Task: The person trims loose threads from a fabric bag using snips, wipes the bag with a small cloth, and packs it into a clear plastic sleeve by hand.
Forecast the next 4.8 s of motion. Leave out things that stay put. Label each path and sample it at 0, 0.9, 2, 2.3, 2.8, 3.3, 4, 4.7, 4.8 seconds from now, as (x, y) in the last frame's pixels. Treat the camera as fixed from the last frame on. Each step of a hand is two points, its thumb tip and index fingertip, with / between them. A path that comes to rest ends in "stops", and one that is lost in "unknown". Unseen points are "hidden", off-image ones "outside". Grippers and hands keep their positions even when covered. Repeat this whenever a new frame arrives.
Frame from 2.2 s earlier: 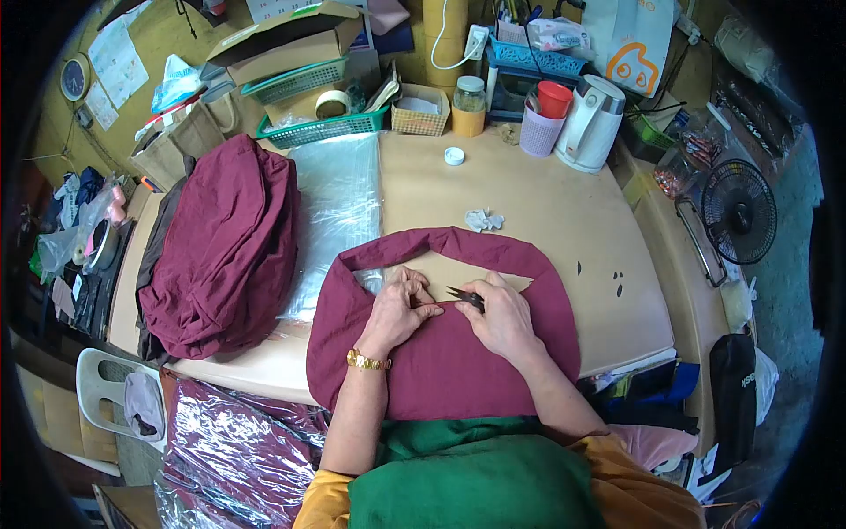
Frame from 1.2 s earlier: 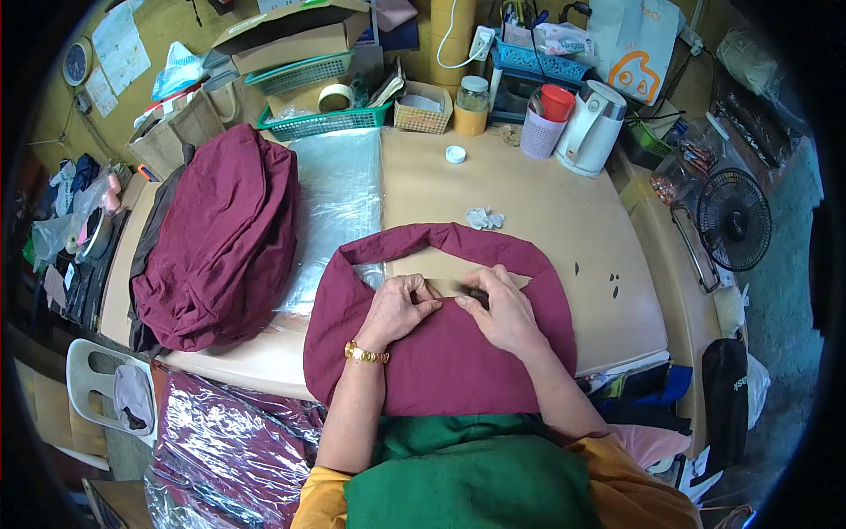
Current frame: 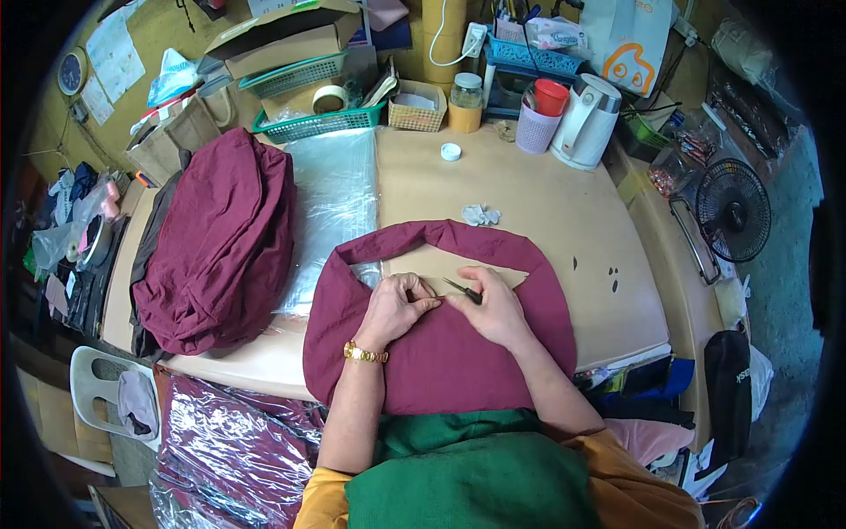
black thread snips: (465, 291) (456, 188) stops
small white cloth: (480, 216) (480, 216) (413, 307) (429, 307) hidden hidden (441, 310) (459, 270) (458, 269)
left hand: (436, 301)/(425, 300) (477, 376)/(464, 329) (475, 373)/(451, 335) stops
right hand: (454, 294)/(465, 287) (464, 201)/(470, 185) (429, 314)/(426, 312) (438, 313)/(435, 309) (435, 317)/(432, 313) (421, 313)/(422, 313) (447, 313)/(442, 309) (462, 277)/(460, 273) (448, 312)/(446, 310)

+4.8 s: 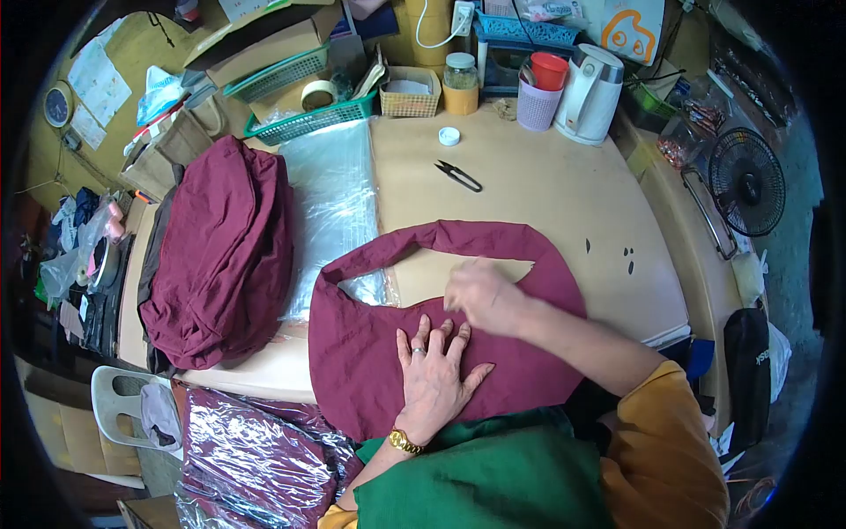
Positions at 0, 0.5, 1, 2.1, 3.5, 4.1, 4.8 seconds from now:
small white cloth: (463, 262) (457, 258) (457, 263) (457, 263) (462, 273) (458, 317) (452, 131)
left hand: (488, 366)/(464, 329) (488, 363)/(463, 326) (470, 350)/(442, 308) (450, 342)/(432, 316) (444, 336)/(421, 300) (452, 359)/(432, 327) (453, 355)/(437, 314)
right hand: (456, 307)/(453, 306) (463, 264)/(453, 261) (449, 302)/(453, 299) (450, 306)/(454, 307) (461, 273)/(457, 264) (464, 312)/(460, 312) (459, 123)/(456, 122)

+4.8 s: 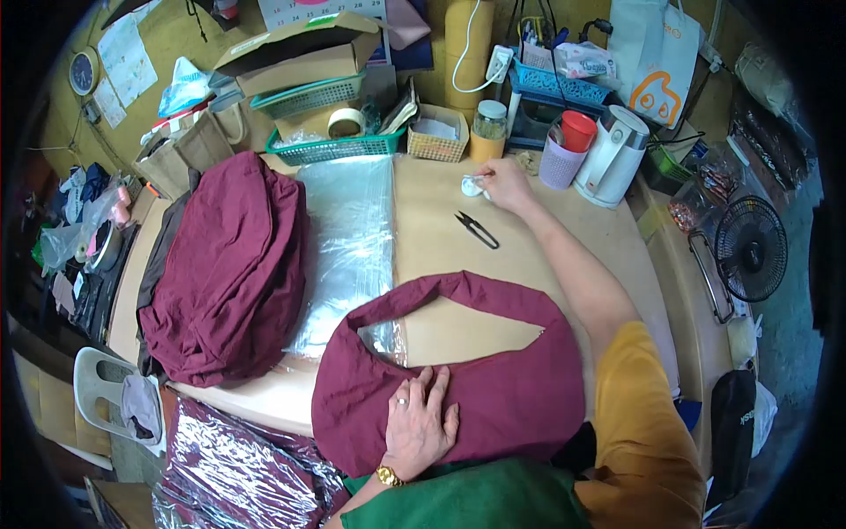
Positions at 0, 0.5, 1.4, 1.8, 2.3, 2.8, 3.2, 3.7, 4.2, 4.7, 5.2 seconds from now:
maroon fabric shoulder bag: (449, 403) (449, 412) (446, 413) (448, 414) (446, 418) (447, 412) (448, 418) (464, 428) (497, 418) (499, 408) (500, 409)
small white cloth: (477, 184) (469, 182) (466, 371) (469, 372) (436, 381) (460, 375) (451, 379) (460, 365) (451, 323) (420, 335) (416, 366)
left hand: (455, 408)/(445, 370) (453, 405)/(447, 375) (454, 406)/(446, 381) (455, 407)/(436, 379) (453, 413)/(433, 378) (450, 411)/(428, 377) (450, 415)/(429, 378) (437, 417)/(430, 395) (415, 372)/(420, 340) (427, 385)/(412, 338) (427, 391)/(410, 337)
right hand: (485, 177)/(482, 175) (476, 170)/(477, 171) (469, 367)/(468, 370) (471, 368)/(467, 370) (445, 382)/(440, 382) (470, 375)/(463, 373) (464, 376)/(461, 372) (465, 360)/(465, 360) (444, 310)/(441, 292) (428, 328)/(430, 322) (426, 362)/(428, 363)

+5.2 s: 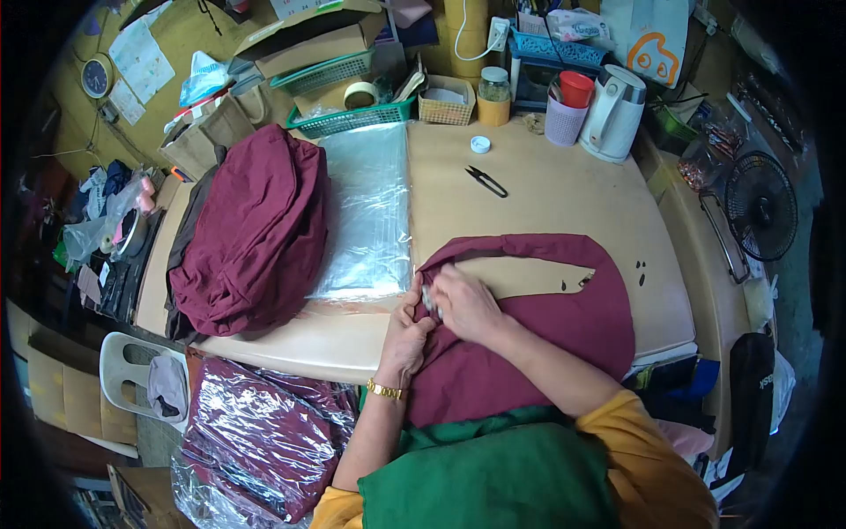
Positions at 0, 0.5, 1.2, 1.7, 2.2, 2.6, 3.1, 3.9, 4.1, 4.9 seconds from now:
maroon fabric shoulder bag: (513, 346) (515, 348) (514, 346) (511, 346) (509, 345) (508, 350) (493, 352) (428, 366) (416, 363) (413, 366)
small white cloth: (430, 300) (465, 271) (428, 291) (427, 309) (417, 310) (429, 296) (570, 220) hidden hidden (472, 250)
left hand: (440, 326)/(424, 277) (444, 312)/(436, 280) (432, 316)/(426, 277) (424, 325)/(416, 276) (423, 326)/(411, 275) (421, 323)/(411, 275) (427, 290)/(442, 252) (467, 319)/(477, 300) (448, 314)/(449, 278) (464, 329)/(464, 303)
right hand: (439, 297)/(441, 297) (466, 266)/(465, 262) (436, 286)/(440, 287) (439, 303)/(435, 299) (420, 302)/(421, 302) (436, 298)/(439, 299) (573, 213)/(565, 214) (427, 252)/(446, 240) (463, 201)/(472, 203) (484, 242)/(481, 242)

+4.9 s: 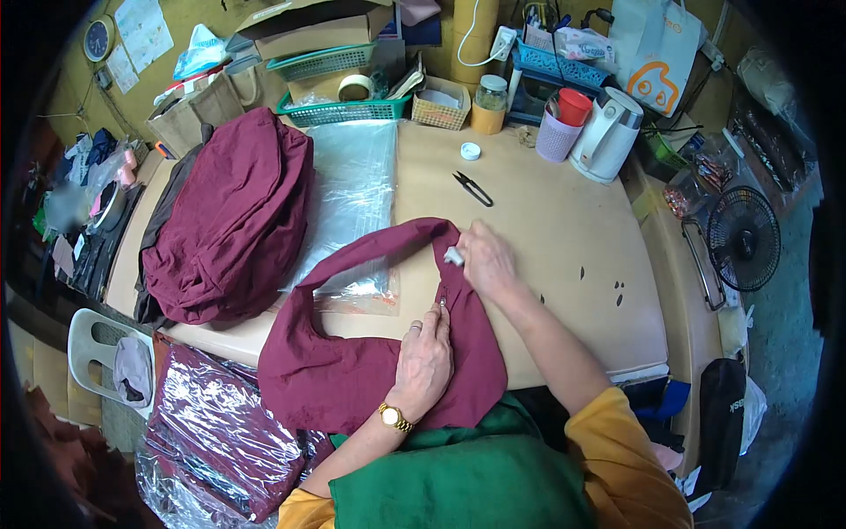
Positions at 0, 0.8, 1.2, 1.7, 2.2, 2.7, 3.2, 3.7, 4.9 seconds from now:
maroon fabric shoulder bag: (386, 370) (384, 372) (383, 373) (386, 373) (386, 374) (387, 373) (418, 347) (444, 323) (455, 311)
small white cloth: (453, 257) (441, 291) (423, 290) (434, 270) (442, 245) (439, 243) (442, 185) stops
left hand: (441, 337)/(442, 310) (442, 340)/(444, 309) (443, 346)/(442, 314) (443, 342)/(444, 309) (443, 343)/(447, 310) (442, 334)/(442, 299) (404, 248)/(403, 240) (364, 410)/(386, 353) (354, 376)/(358, 374)
right hand: (466, 250)/(464, 249) (454, 285)/(456, 288) (438, 285)/(438, 281) (443, 267)/(450, 268) (458, 243)/(459, 246) (450, 242)/(451, 244) (455, 335)/(472, 291) (533, 368)/(528, 342) (550, 368)/(551, 352)

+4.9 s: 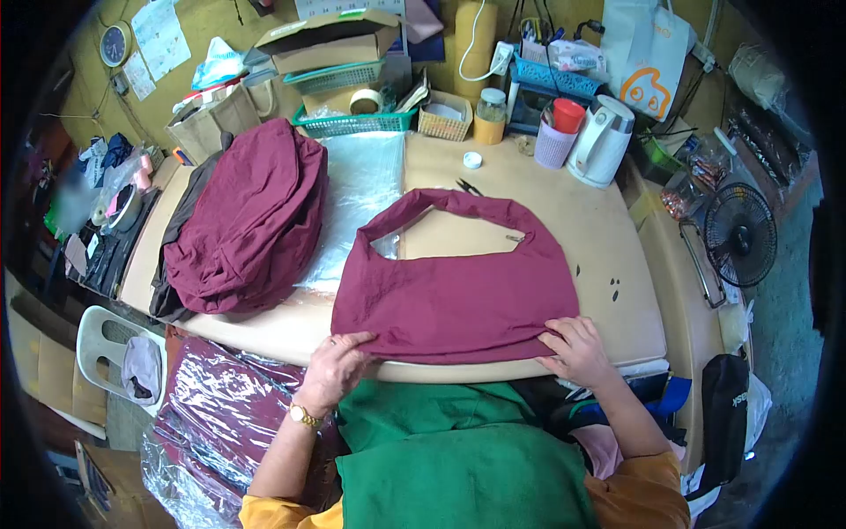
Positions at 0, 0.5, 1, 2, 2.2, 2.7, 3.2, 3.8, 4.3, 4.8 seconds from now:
maroon fabric shoulder bag: (456, 302) (441, 186) (451, 108) (449, 325) (452, 316) (456, 312) (459, 296) (454, 296) (472, 287) (467, 286)
left hand: (362, 361)/(366, 358) (200, 135)/(213, 137) (218, 192)/(217, 167) (342, 255)/(337, 240) (327, 271)/(329, 270) (350, 236)/(338, 213) (437, 307)/(421, 265) (364, 332)/(373, 323) (306, 314)/(311, 302) (309, 270)/(305, 270)
right hand: (547, 356)/(546, 340) (633, 114)/(628, 120) (677, 140)/(666, 120) (521, 224)/(530, 220) (563, 242)/(563, 242) (561, 236)/(567, 220) (492, 307)/(502, 263) (499, 311)/(504, 265) (518, 305)/(521, 260) (376, 294)/(368, 269)

